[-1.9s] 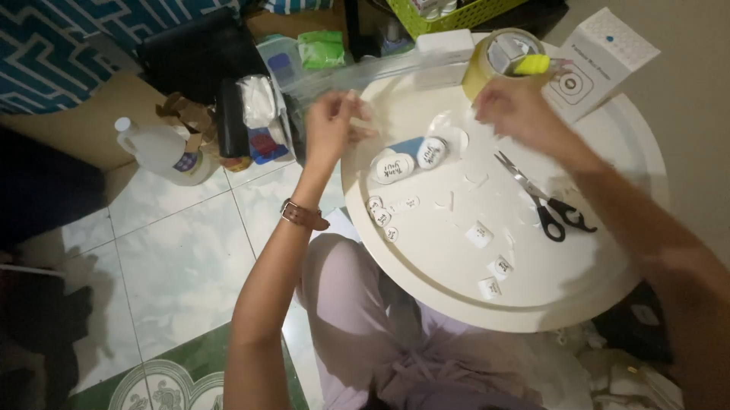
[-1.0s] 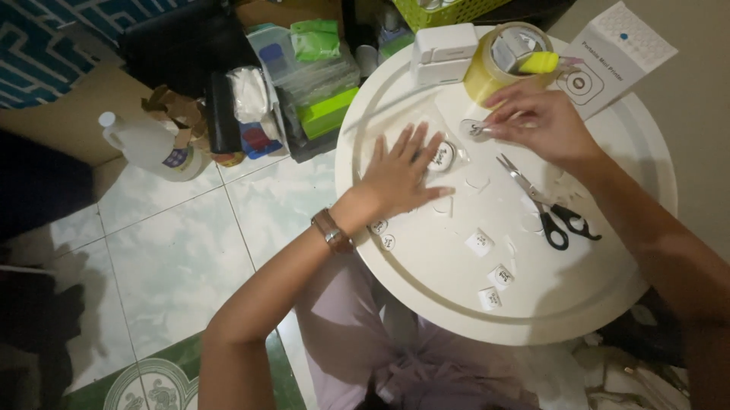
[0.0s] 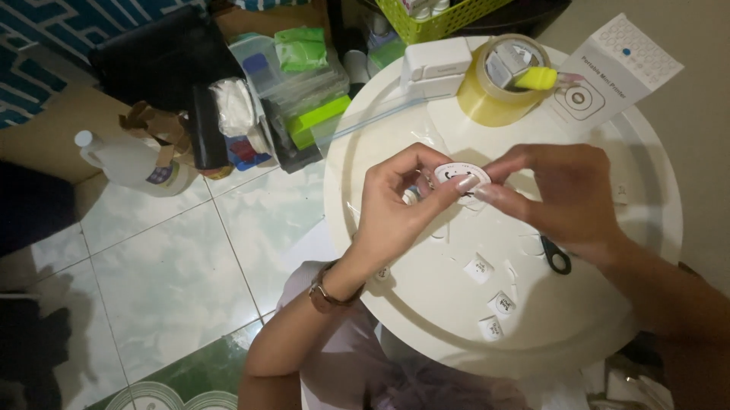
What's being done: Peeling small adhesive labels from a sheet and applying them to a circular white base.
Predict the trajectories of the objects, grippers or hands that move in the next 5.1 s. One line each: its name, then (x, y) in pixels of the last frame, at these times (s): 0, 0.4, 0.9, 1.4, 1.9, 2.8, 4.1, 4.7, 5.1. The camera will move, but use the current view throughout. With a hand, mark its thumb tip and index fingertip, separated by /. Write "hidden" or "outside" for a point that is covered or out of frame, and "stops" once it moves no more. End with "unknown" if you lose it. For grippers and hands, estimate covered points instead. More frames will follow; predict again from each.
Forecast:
round white thank-you sticker: (462, 180) (490, 187) (488, 187) (479, 184) (491, 208) (496, 231) (474, 222) (486, 214) (484, 221)
left hand: (469, 178)/(460, 173) (479, 201)/(472, 163) (478, 225)/(477, 185) (469, 218)/(474, 185) (494, 215)/(497, 201) (499, 233)/(491, 214) (483, 209)/(485, 199) (477, 207)/(482, 192) (475, 207)/(482, 198)
right hand: (477, 185)/(481, 178) (509, 186)/(510, 199) (510, 206)/(509, 212) (502, 201)/(510, 207) (504, 213)/(517, 213) (509, 222)/(520, 221) (489, 216)/(506, 210) (519, 179)/(500, 203) (522, 192)/(493, 198)

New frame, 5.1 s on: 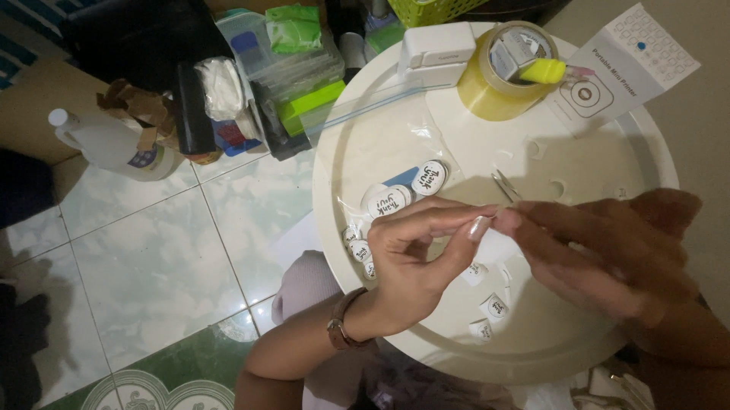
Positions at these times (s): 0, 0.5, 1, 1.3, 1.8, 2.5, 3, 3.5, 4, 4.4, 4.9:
round white thank-you sticker: (493, 239) (488, 245) (495, 252) (500, 254) (502, 254) (500, 254) (498, 255) (498, 257) (498, 261) (498, 261) (471, 236)
left hand: (482, 222)/(491, 212) (481, 220)/(492, 227) (485, 235)/(490, 223) (492, 241)/(493, 227) (489, 241)/(493, 231) (486, 240)/(488, 230) (488, 244)/(490, 234) (487, 244)/(489, 234) (487, 248)/(490, 237) (487, 248)/(489, 239) (486, 227)/(490, 223)
right hand: (534, 206)/(503, 212) (523, 223)/(503, 222) (513, 212)/(514, 221) (506, 228)/(527, 230) (513, 231)/(523, 230) (520, 236)/(519, 232) (543, 228)/(527, 234) (531, 235)/(527, 231) (579, 246)/(548, 302) (544, 252)/(540, 229) (488, 228)/(499, 216)

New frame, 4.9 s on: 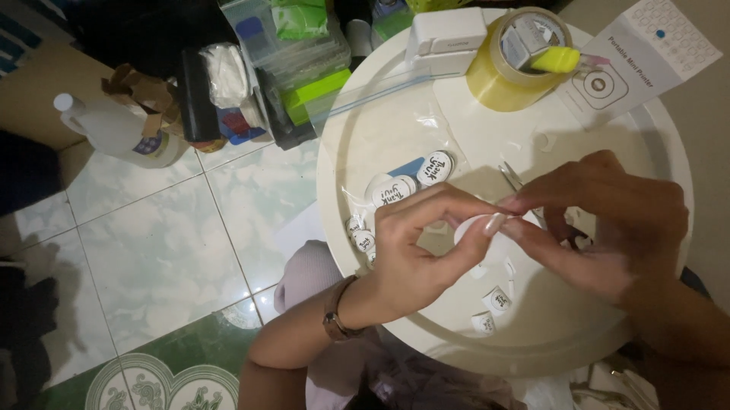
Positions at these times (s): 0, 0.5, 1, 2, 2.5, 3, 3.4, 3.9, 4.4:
round white thank-you sticker: (478, 229) (473, 210) (466, 214) (468, 220) (466, 216) (466, 220) stops
left hand: (494, 220)/(498, 216) (486, 208)/(484, 192) (488, 212)/(478, 215) (493, 217)/(489, 215) (486, 216)/(476, 212) (490, 215)/(489, 212) (493, 219)/(488, 214) stops
right hand: (495, 221)/(508, 210) (509, 206)/(511, 194) (511, 228)/(505, 210) (512, 224)/(505, 207) (513, 227)/(506, 210) (509, 228)/(506, 212) (509, 231)/(508, 208) (505, 230)/(505, 211) (502, 228)/(504, 209)

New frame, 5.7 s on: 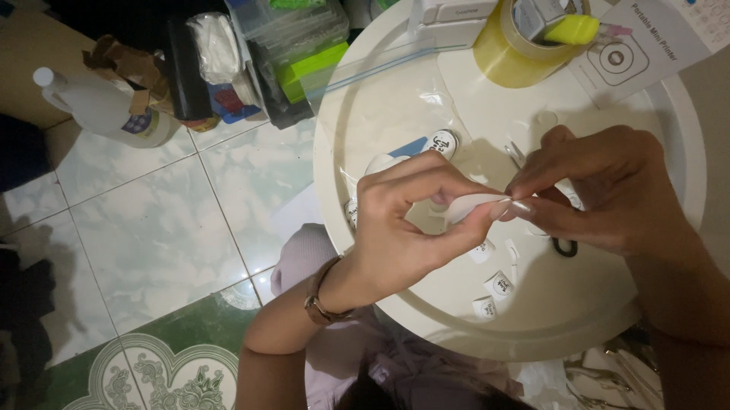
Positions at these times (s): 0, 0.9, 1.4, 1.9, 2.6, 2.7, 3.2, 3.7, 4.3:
round white thank-you sticker: (474, 207) (472, 211) (473, 209) (472, 212) (473, 211) (472, 210) (473, 202) (491, 200) (500, 213)
left hand: (504, 206)/(501, 200) (501, 209)/(499, 202) (501, 208)/(494, 203) (501, 209)/(502, 201) (501, 213)/(488, 206) (503, 211)/(485, 209) (494, 210)/(495, 199) (482, 185)/(510, 153) (499, 222)/(478, 212)
right hand: (516, 208)/(517, 190) (513, 214)/(514, 197) (513, 213)/(516, 194) (515, 218)/(517, 195) (516, 220)/(519, 200) (515, 219)/(520, 199) (507, 215)/(521, 198) (512, 205)/(534, 210) (615, 133)/(624, 129)

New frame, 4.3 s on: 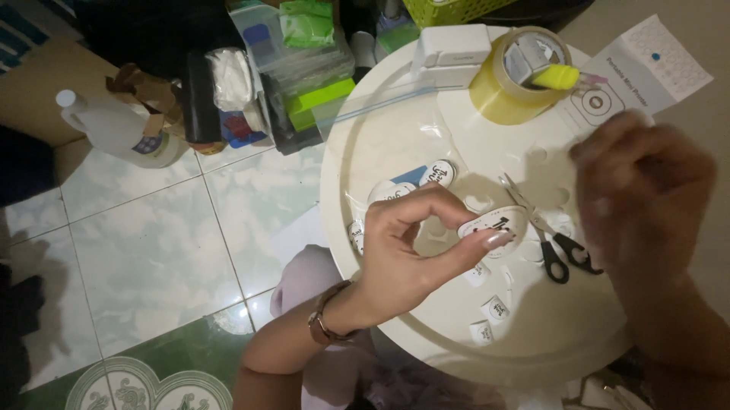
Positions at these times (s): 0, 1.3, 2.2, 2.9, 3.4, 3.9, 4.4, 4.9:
round white thank-you sticker: (494, 230) (499, 242) (498, 246) (507, 209) (506, 211) stops
left hand: (493, 238)/(475, 229) (508, 243)/(513, 231) (504, 244)/(508, 235) (502, 258)/(506, 220) (496, 258)/(499, 225) (500, 263)/(499, 233) stops
right hand: (592, 165)/(600, 163) (508, 246)/(539, 257) (542, 226)/(533, 254) (524, 212)/(520, 240) (560, 225)/(525, 250) (556, 237)/(527, 260) (548, 242)/(541, 261) (543, 242)/(540, 259)

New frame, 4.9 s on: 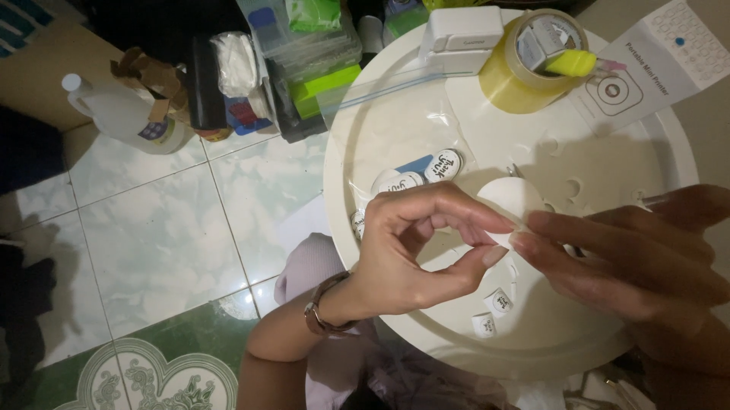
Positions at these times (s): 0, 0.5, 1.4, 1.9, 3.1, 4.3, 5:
round white thank-you sticker: (509, 206) (507, 207) (505, 208) (496, 210) (492, 213) stops
right hand: (550, 234)/(547, 252) (559, 232)/(529, 240) (554, 221)/(528, 243) (550, 226)/(531, 243) (520, 236)/(522, 247) (510, 241)/(516, 247) (510, 230)/(516, 244)

